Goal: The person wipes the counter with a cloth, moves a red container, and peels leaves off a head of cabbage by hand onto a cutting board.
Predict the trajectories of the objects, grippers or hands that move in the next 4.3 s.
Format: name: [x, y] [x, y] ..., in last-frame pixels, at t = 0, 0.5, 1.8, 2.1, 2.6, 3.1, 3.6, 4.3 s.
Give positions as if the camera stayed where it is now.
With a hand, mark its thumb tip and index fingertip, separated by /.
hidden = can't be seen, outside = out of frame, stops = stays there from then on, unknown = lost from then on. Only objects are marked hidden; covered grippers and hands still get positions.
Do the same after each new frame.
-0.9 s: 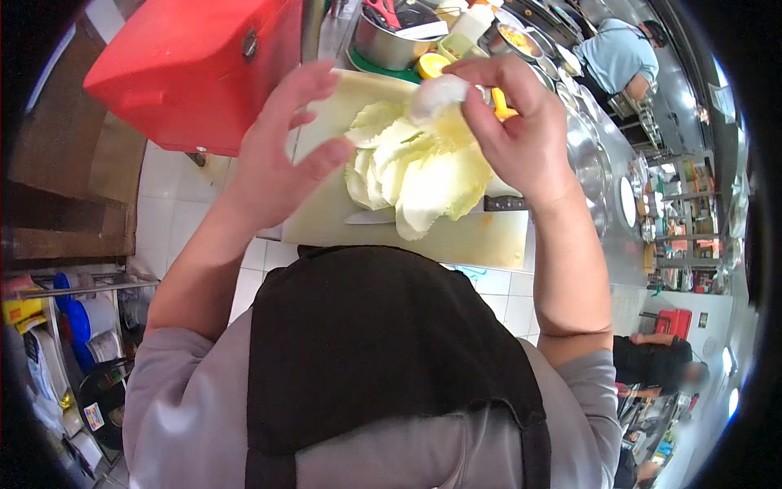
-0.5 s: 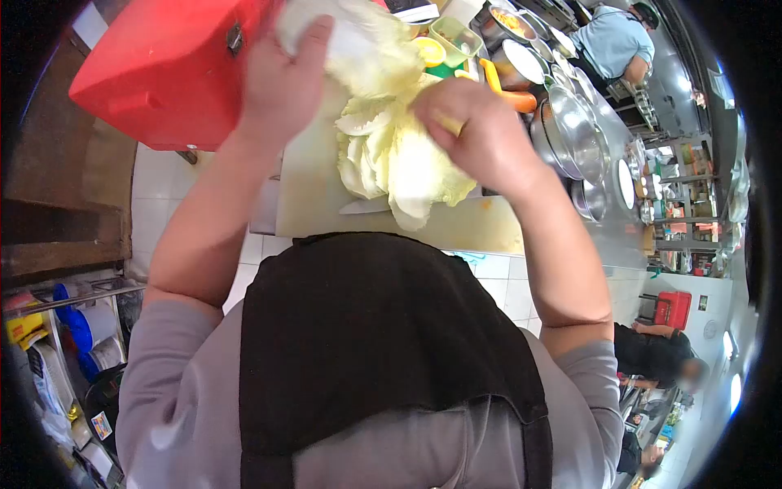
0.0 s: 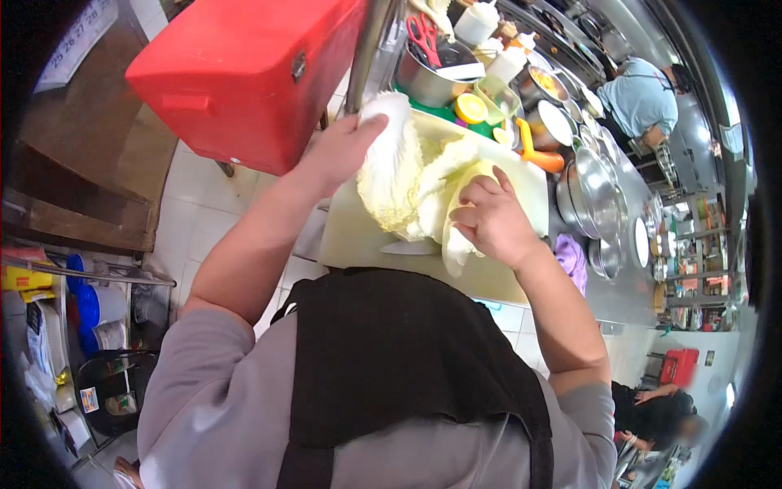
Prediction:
bunch of napa cabbage leaves: [390, 165] [404, 177] [448, 176] [419, 159] [378, 145] [461, 166] [439, 182] [361, 147]
napa cabbage leaf: [462, 220] [480, 185] hidden hidden hidden hidden hidden hidden
left hand: [384, 118]/[390, 127] [401, 130]/[409, 135] [439, 118]/[459, 115] [411, 125]/[413, 116] [370, 103]/[378, 101] [455, 136]/[455, 107] [432, 127]/[444, 134] [346, 94]/[361, 98]
right hand: [463, 228]/[464, 223] [503, 165]/[503, 163] [468, 166]/[473, 165] [462, 200]/[470, 187] [483, 267]/[486, 251] [480, 179]/[485, 135] [458, 186]/[448, 153] [457, 219]/[455, 208]

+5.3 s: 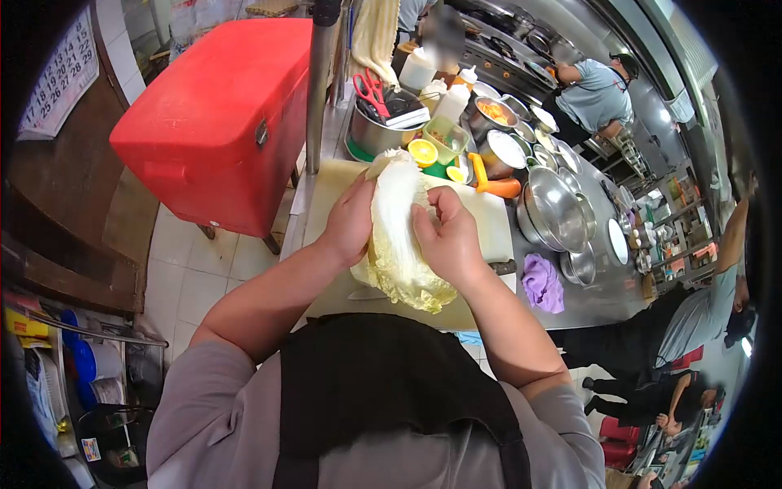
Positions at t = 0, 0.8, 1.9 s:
bunch of napa cabbage leaves: [401, 232] [313, 191] [348, 208]
napa cabbage leaf: hidden [412, 241] [431, 203]
left hand: [369, 174]/[396, 170] [297, 153]/[298, 141] [328, 170]/[327, 150]
right hand: [412, 211]/[423, 205] [437, 209]/[434, 208] [435, 209]/[434, 201]

